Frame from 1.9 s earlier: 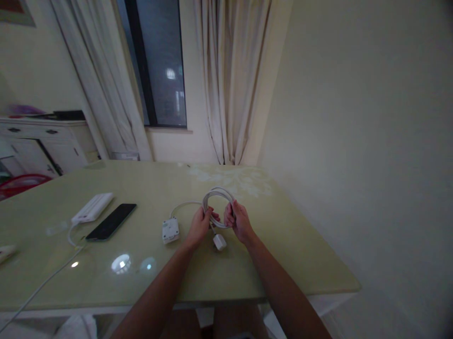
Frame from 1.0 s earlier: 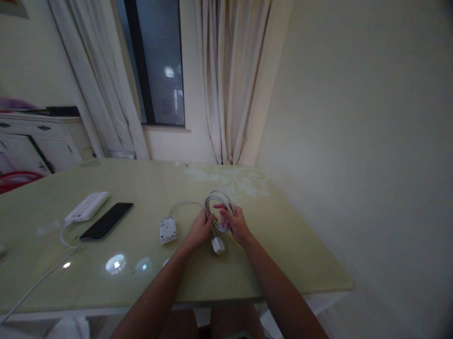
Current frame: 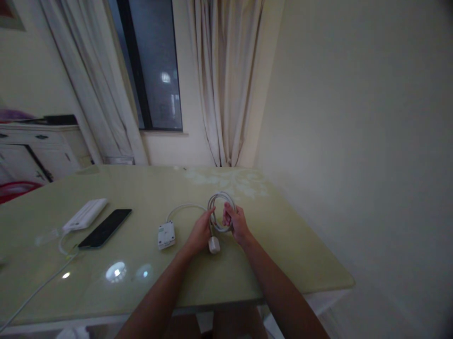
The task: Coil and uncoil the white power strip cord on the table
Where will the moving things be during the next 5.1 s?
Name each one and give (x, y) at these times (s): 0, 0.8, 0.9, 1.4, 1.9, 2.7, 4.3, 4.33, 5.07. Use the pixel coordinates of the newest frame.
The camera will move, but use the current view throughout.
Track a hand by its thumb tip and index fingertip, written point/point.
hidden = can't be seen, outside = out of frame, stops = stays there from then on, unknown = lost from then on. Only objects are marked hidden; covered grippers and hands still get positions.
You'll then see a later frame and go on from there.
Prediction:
white power strip with cord: (209, 213) (211, 214) (213, 214) (213, 213) (212, 213) (214, 214) (199, 212) stops
left hand: (212, 222)/(216, 206) (211, 228)/(220, 212) (212, 228)/(223, 217) (221, 232)/(229, 229) (221, 232)/(227, 228) (220, 232)/(229, 227) (210, 213)/(213, 220) (208, 211)/(212, 219) unknown
right hand: (226, 203)/(226, 215) (234, 201)/(228, 216) (238, 199)/(229, 217) (240, 199)/(231, 217) (238, 200)/(234, 215) (237, 200)/(233, 212) (206, 230)/(205, 219) (205, 231)/(204, 216) (206, 219)/(209, 228)

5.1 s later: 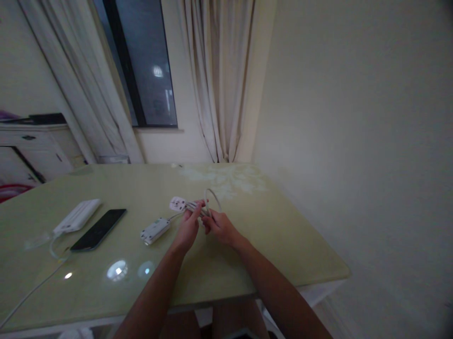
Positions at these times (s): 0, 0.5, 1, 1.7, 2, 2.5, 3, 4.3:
white power strip with cord: (191, 209) (210, 193) (211, 184) (210, 166) (208, 173) (204, 179) (215, 177) (210, 180)
right hand: (202, 216)/(205, 224) (222, 162)/(220, 174) (213, 149)/(213, 160) (221, 149)/(223, 164) (215, 159)/(220, 170) (211, 173)/(214, 178) (220, 166)/(226, 174) (213, 175)/(224, 168)

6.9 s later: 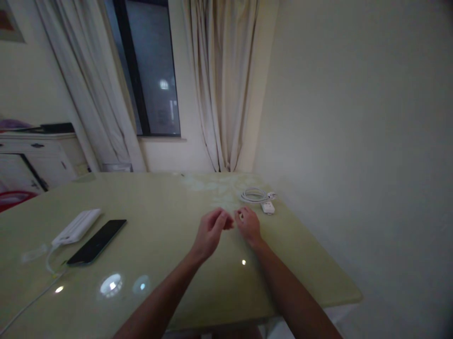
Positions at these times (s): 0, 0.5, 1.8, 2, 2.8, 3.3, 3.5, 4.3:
white power strip with cord: (259, 199) (259, 199) (206, 228) (208, 232) (205, 221) (214, 223) (216, 222) (217, 217)
left hand: (226, 215)/(230, 223) (212, 219)/(204, 236) (195, 220)/(192, 213) (196, 220)/(193, 219) (181, 223)/(177, 212) (189, 214)/(190, 209) (196, 217)/(197, 209) (194, 220)/(199, 210)

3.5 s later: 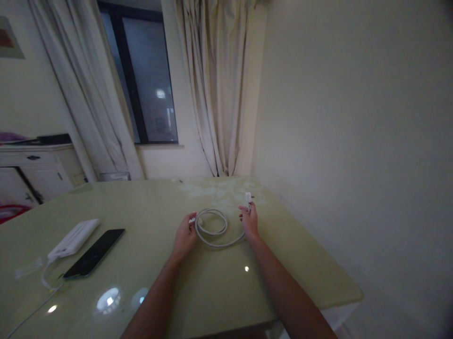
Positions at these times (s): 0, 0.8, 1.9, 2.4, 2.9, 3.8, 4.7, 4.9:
white power strip with cord: (215, 226) (216, 221) (213, 221) (201, 229) (219, 220) (226, 218) (222, 219) (219, 212)
left hand: (195, 222)/(196, 214) (194, 225)/(198, 215) (196, 216)/(194, 213) (172, 212)/(195, 206) (198, 220)/(197, 210) (206, 235)/(210, 222) (209, 234)/(204, 235) (195, 222)/(192, 228)
right hand: (243, 208)/(245, 202) (265, 201)/(265, 203) (239, 204)/(241, 201) (215, 223)/(217, 210) (239, 209)/(241, 203) (245, 208)/(243, 203) (237, 211)/(235, 207) (248, 206)/(249, 202)

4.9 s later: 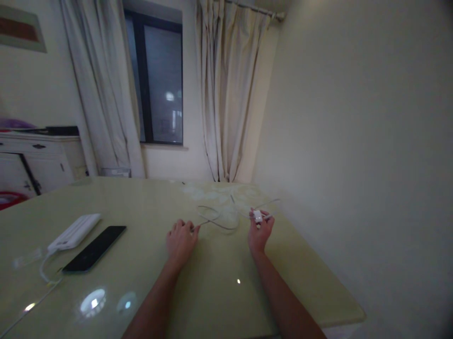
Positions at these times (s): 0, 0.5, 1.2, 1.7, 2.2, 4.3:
white power strip with cord: (223, 218) (213, 214) (223, 217) (222, 221) (221, 226) (222, 229)
left hand: (198, 226)/(193, 231) (180, 212)/(181, 217) (194, 225)/(202, 213) (207, 227)/(208, 223) (193, 230)/(199, 224) (164, 213)/(165, 213)
right hand: (252, 214)/(252, 210) (252, 212)/(250, 213) (238, 216)/(238, 215) (224, 222)/(228, 218) (225, 226)/(230, 218) (295, 166)/(290, 160)

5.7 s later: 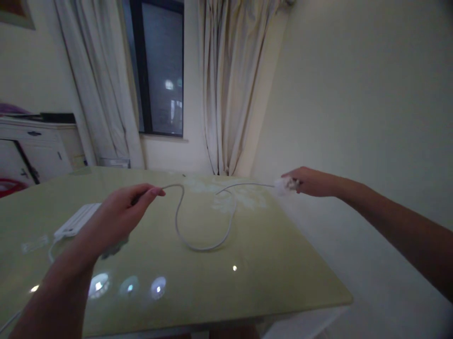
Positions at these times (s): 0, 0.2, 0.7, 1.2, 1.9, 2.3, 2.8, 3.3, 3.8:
white power strip with cord: (216, 215) (212, 215) (202, 189) (204, 208) (204, 213) (207, 211) (206, 211) (199, 217) (204, 217)
left hand: (159, 190)/(161, 190) (164, 188)/(171, 189) (128, 178)/(129, 173) (177, 205)/(170, 199) (175, 214)/(167, 211) (185, 213)/(180, 216) (185, 212)/(180, 206) (155, 217)/(148, 202) (164, 223)/(161, 215)
right hand: (287, 187)/(286, 193) (277, 207)/(277, 211) (272, 157)/(274, 156) (227, 201)/(222, 210) (216, 217)/(212, 216) (204, 234)/(198, 227) (200, 240)/(194, 227) (205, 244)/(195, 236) (213, 237)/(205, 231)

